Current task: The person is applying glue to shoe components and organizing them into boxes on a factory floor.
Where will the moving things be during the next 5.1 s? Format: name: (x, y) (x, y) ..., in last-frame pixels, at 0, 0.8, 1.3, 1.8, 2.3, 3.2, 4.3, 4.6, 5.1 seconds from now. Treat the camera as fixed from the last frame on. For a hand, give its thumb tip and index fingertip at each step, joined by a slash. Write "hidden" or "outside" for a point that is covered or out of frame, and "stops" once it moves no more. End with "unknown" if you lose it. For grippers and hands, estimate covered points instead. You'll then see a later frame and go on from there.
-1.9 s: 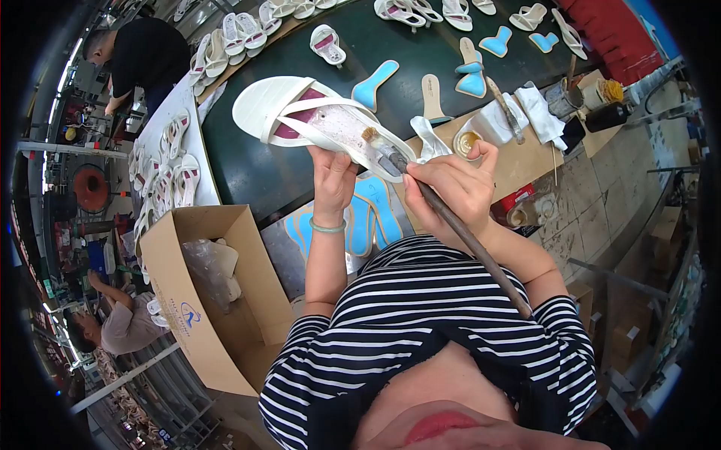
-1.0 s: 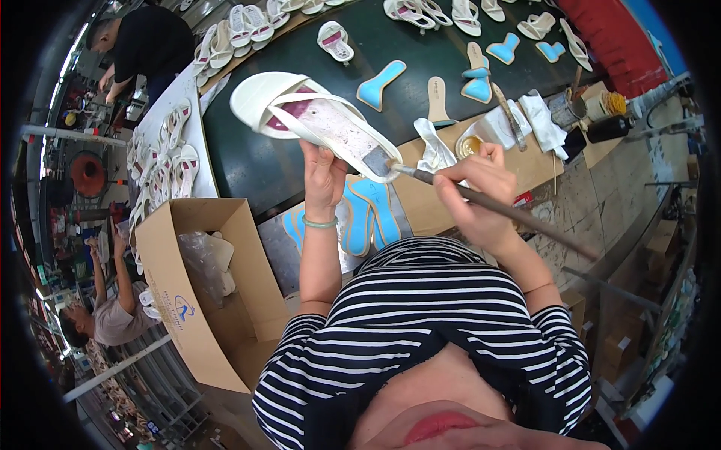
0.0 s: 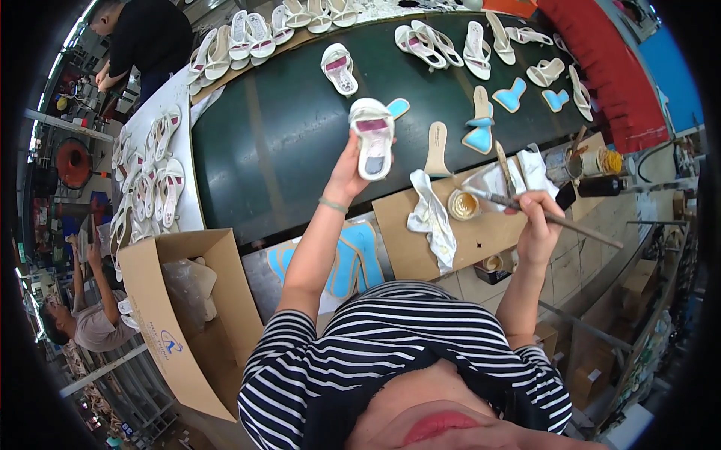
long-handled glue brush: (541, 215) (558, 166) (557, 183) (405, 132) (389, 145) (355, 214) (344, 225) (323, 246) (357, 205)
white sandal with magenta patch: (373, 138) (375, 55) stops
blue and tan insole: (437, 150) (435, 143) (404, 138) (389, 156) (393, 161) (400, 150) stops
stack of blue insoles: (344, 259) (344, 259) (344, 259) (344, 259) (344, 259) (331, 265) (322, 268) (314, 268) (289, 242)
left hand: (352, 129)/(384, 126) (443, 180)/(446, 169) (387, 140)/(390, 139) (368, 168)/(375, 161) (271, 218)/(272, 211) (313, 264)/(288, 251) (284, 263)/(270, 244) (294, 263)/(291, 246) (313, 254)/(306, 241)
right hand: (526, 199)/(521, 201) (548, 151)/(543, 151) (549, 170)/(543, 170) (422, 142)/(407, 141) (407, 141)/(403, 140) (369, 238)/(364, 214) (356, 256)/(359, 227) (344, 270)/(331, 248) (326, 223)/(329, 191)

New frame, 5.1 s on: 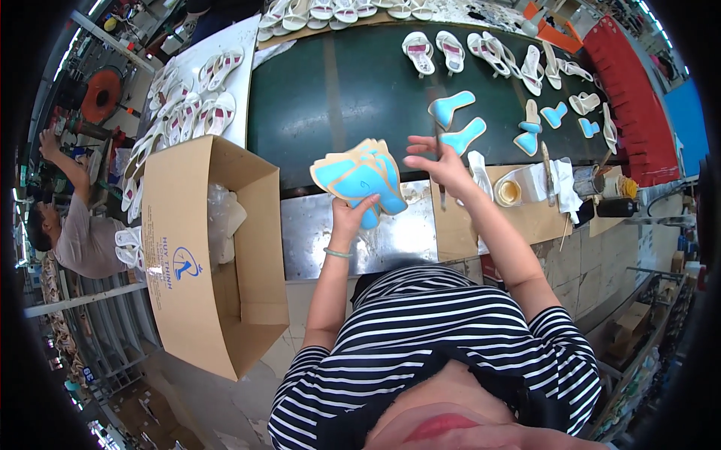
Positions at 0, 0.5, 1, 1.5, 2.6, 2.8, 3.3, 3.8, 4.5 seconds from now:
long-handled glue brush: (439, 157) (404, 188) (418, 189) (650, 185) (642, 184) (642, 182) (667, 183) (592, 156) (412, 223)
stack of blue insoles: (360, 180) (377, 179) (386, 175) (403, 202) (451, 211) (459, 212) (468, 187) (546, 192) (365, 229)
left hand: (378, 200)/(373, 187) (398, 203)/(385, 186) (394, 186)/(379, 173) (377, 182)/(397, 175) unknown
right hand: (409, 165)/(412, 142) (400, 212)/(390, 187) (421, 209)/(406, 169) (641, 191)/(638, 189) (637, 191)/(638, 191) (637, 189)/(639, 189) (662, 190)/(661, 192) (583, 186)/(573, 179) (417, 244)/(381, 242)

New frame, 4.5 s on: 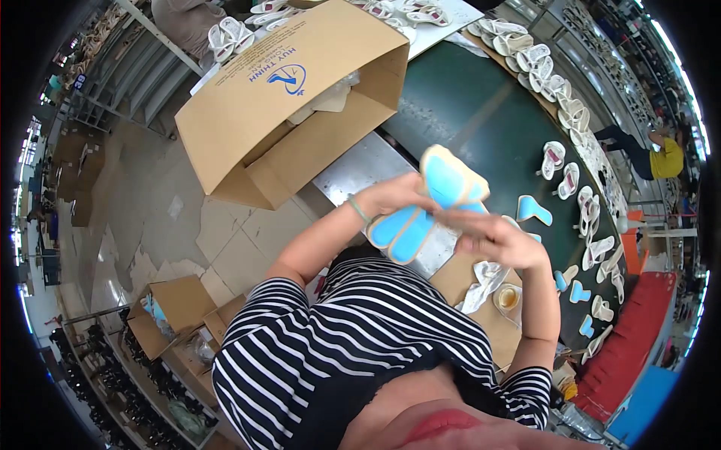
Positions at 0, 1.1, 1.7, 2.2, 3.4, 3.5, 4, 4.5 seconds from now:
long-handled glue brush: (479, 228) (530, 117) (542, 138) (555, 143) (590, 350) (585, 354) (598, 326) (561, 323)
stack of blue insoles: (434, 202) (301, 140) (292, 141) stops
cardboard box with tan insoles: (293, 101) (293, 101) (293, 101) (293, 101) (293, 101) (293, 101) (302, 100) (291, 259)
left hand: (437, 218)/(444, 210) (304, 138)/(277, 131) (338, 189)/(337, 179) (383, 178)/(377, 182) (327, 177)/(315, 177) (302, 196)/(292, 206) (249, 179)/(239, 175) (295, 349)/(295, 336)
right hand: (468, 243)/(446, 218) (535, 105)/(531, 102) (548, 127)/(544, 122) (565, 136)/(561, 129) (605, 341)/(603, 334) (602, 348)/(600, 341) (615, 314)/(611, 305) (570, 307)/(559, 304)

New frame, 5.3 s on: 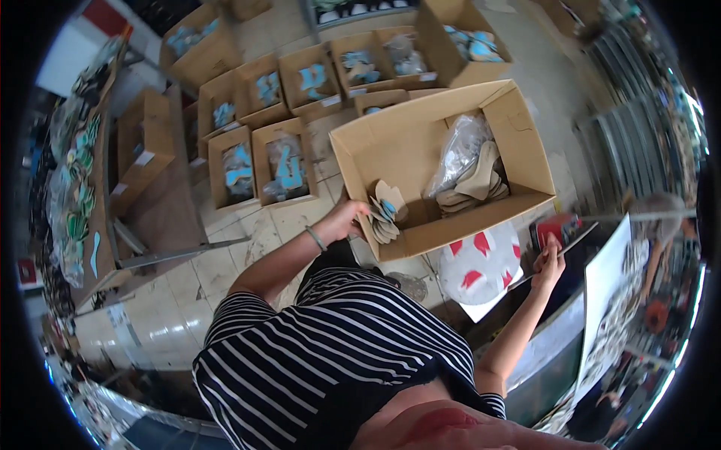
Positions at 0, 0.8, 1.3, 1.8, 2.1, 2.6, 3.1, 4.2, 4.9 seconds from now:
long-handled glue brush: (554, 258) (446, 153) (446, 156) (417, 166) (412, 161) (413, 183) (408, 193) (411, 220) (413, 348)
cardboard box with tan insoles: (442, 169) (324, 141) (333, 141) (321, 138) (321, 138) (321, 138) (321, 138) hidden hidden
cardboard box with blue insoles: (233, 169) (233, 169) (233, 169) (233, 169) (233, 169) (233, 169) (224, 172) (282, 120) (537, 190)
left hand: (365, 208)/(365, 198) (331, 178)/(334, 181) (347, 167)/(352, 167) (338, 174)/(339, 177) (325, 199)/(325, 199) (269, 214)/(267, 216) (230, 208)/(229, 207) (254, 181)/(255, 180) (460, 190)/(462, 181)
right hand: (552, 239)/(549, 238) (438, 156)/(436, 159) (436, 158)/(434, 163) (411, 171)/(411, 175) (408, 167)/(408, 168) (410, 189)/(416, 191) (404, 202)/(405, 205) (401, 224)/(406, 230) (404, 346)/(405, 345)

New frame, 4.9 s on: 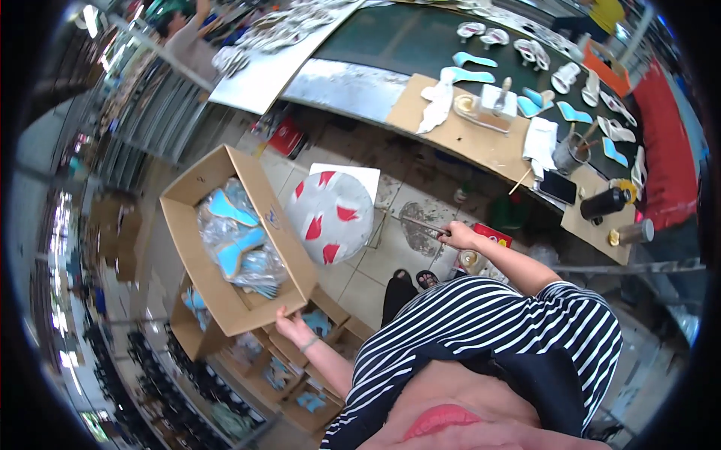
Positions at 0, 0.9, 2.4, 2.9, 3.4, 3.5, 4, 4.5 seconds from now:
long-handled glue brush: (434, 228) (438, 112) (458, 10) (463, 6) (437, 21) (434, 28) (430, 12) outside
cardboard box with blue insoles: (237, 240) (256, 66) (291, 74) stops
pair of white sandals with tan insoles: hidden (473, 6) (473, 6) (468, 9) (438, 26) (436, 29) stops
white sandal with tan insole: hidden hidden outside outside (426, 10) (423, 16) (419, 18) (448, 2)
left hand: (281, 310)/(277, 308) (245, 114)/(230, 114) (323, 119)/(324, 125) (357, 80)/(351, 84) (362, 83)/(362, 86) (363, 82)/(362, 85) (364, 82)/(363, 85) (364, 88)/(363, 89)
right hand: (436, 241)/(437, 237) (435, 118)/(436, 120) (458, 12)/(459, 12) (465, 14)/(467, 10) (436, 26)/(440, 27) (431, 31)/(435, 32) (422, 16)/(428, 16) outside

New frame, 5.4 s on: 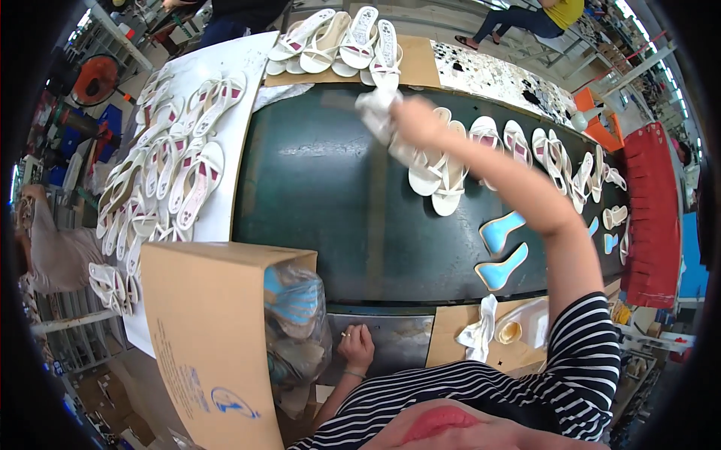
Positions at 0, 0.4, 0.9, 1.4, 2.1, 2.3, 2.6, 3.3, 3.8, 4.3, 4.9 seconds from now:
long-handled glue brush: (380, 156) (349, 214) (523, 277) (543, 308) (521, 280) (491, 260) (444, 249) (415, 254) (413, 253) (454, 269) (459, 297)
white sandal with tan insole: (403, 137) (374, 209) (378, 204) (376, 212) (382, 209) (381, 210) (381, 206) (387, 210) (391, 221) (425, 232) (428, 258)
white sandal with magenta patch: (377, 115) (336, 191) stops
left hand: (364, 325)/(363, 328) (352, 313)/(357, 312) (380, 228)/(358, 222) (369, 168)/(354, 150) (372, 179)/(369, 177) (371, 183)/(369, 180) (371, 181)/(369, 178) (378, 182)/(377, 179) (381, 194)/(380, 191) (410, 197)/(401, 180) (420, 218)/(422, 211)
right hand: (400, 127)/(400, 121) (377, 226)/(370, 220) (500, 288)/(494, 287) (524, 313)/(519, 312) (504, 284)/(496, 284) (476, 268)/(469, 268) (431, 245)/(422, 242) (404, 247)/(405, 236) (397, 253)/(403, 249) (432, 272)/(440, 270) (445, 292)/(449, 286)

